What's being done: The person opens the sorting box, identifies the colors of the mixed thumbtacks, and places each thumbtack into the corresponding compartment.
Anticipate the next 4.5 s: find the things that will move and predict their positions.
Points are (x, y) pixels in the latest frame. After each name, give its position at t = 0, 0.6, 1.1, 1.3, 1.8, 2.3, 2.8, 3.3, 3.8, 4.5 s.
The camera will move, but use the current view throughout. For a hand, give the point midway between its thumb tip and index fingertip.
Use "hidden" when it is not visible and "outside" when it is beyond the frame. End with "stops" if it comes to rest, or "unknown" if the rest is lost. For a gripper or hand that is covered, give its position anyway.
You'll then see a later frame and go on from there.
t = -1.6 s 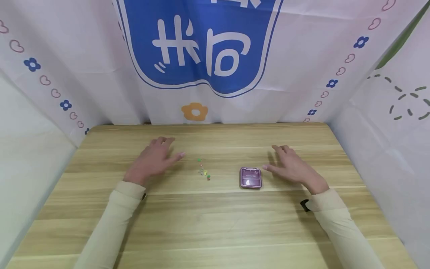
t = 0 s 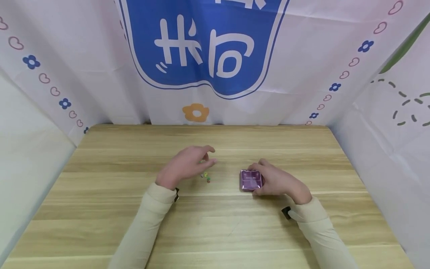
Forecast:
purple sorting box with clear lid: (251, 180) (243, 166) (243, 164) (242, 166) (244, 166) (245, 165) (246, 165) (239, 168) (238, 168) (242, 170)
left hand: (209, 157) (230, 158) (231, 163) (232, 168) (233, 167) (233, 167) (235, 166) (230, 154) (230, 148) (231, 170)
right hand: (245, 181) (237, 167) (236, 166) (236, 167) (234, 166) (234, 165) (235, 165) (233, 169) (233, 169) (240, 167)

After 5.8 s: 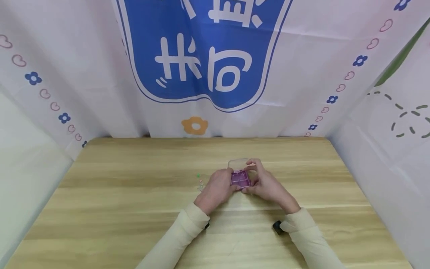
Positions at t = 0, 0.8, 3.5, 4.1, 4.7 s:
green thumbtack: (199, 176) (199, 176) (198, 170) (215, 169) hidden
left hand: (231, 181) (229, 180) (192, 170) (209, 170) (231, 176)

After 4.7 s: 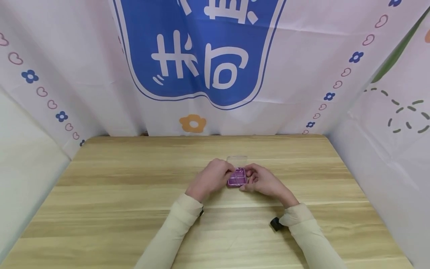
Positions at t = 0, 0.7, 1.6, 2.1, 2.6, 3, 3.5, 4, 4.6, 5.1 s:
green thumbtack: (206, 190) (206, 190) (206, 190) (206, 190) (206, 190) hidden hidden hidden (214, 176) (216, 172)
left hand: (228, 173) (233, 172) (234, 174) (234, 171) (221, 170) (203, 181) (198, 190) (198, 189) (207, 177) (209, 174)

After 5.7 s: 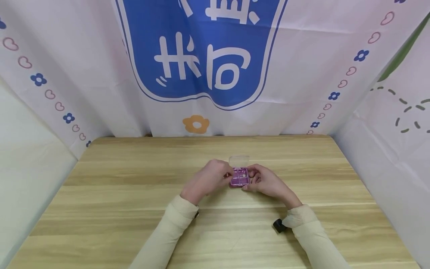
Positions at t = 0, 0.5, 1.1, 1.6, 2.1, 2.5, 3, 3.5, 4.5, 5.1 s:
green thumbtack: hidden hidden hidden hidden hidden hidden hidden hidden (204, 178) (213, 179)
left hand: (227, 177) (237, 172) (236, 171) (237, 170) (236, 170) (221, 170) (193, 178) (190, 182) (197, 171) (207, 172)

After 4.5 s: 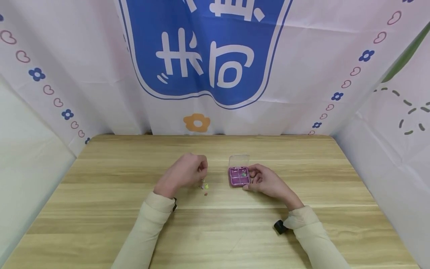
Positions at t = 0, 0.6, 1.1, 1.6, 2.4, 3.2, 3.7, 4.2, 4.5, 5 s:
green thumbtack: (205, 178) (214, 178) hidden hidden hidden hidden (242, 173) stops
left hand: (198, 170) (208, 172) (231, 171) (237, 169) (237, 170) (236, 173) (227, 173) (199, 171) (196, 171) (196, 176)

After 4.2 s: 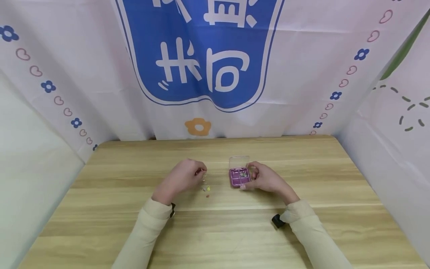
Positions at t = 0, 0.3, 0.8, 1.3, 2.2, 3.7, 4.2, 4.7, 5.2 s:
left hand: (200, 173) (197, 173) (197, 177) (199, 182) (198, 180) (241, 180) (241, 179) (240, 178) (229, 177)

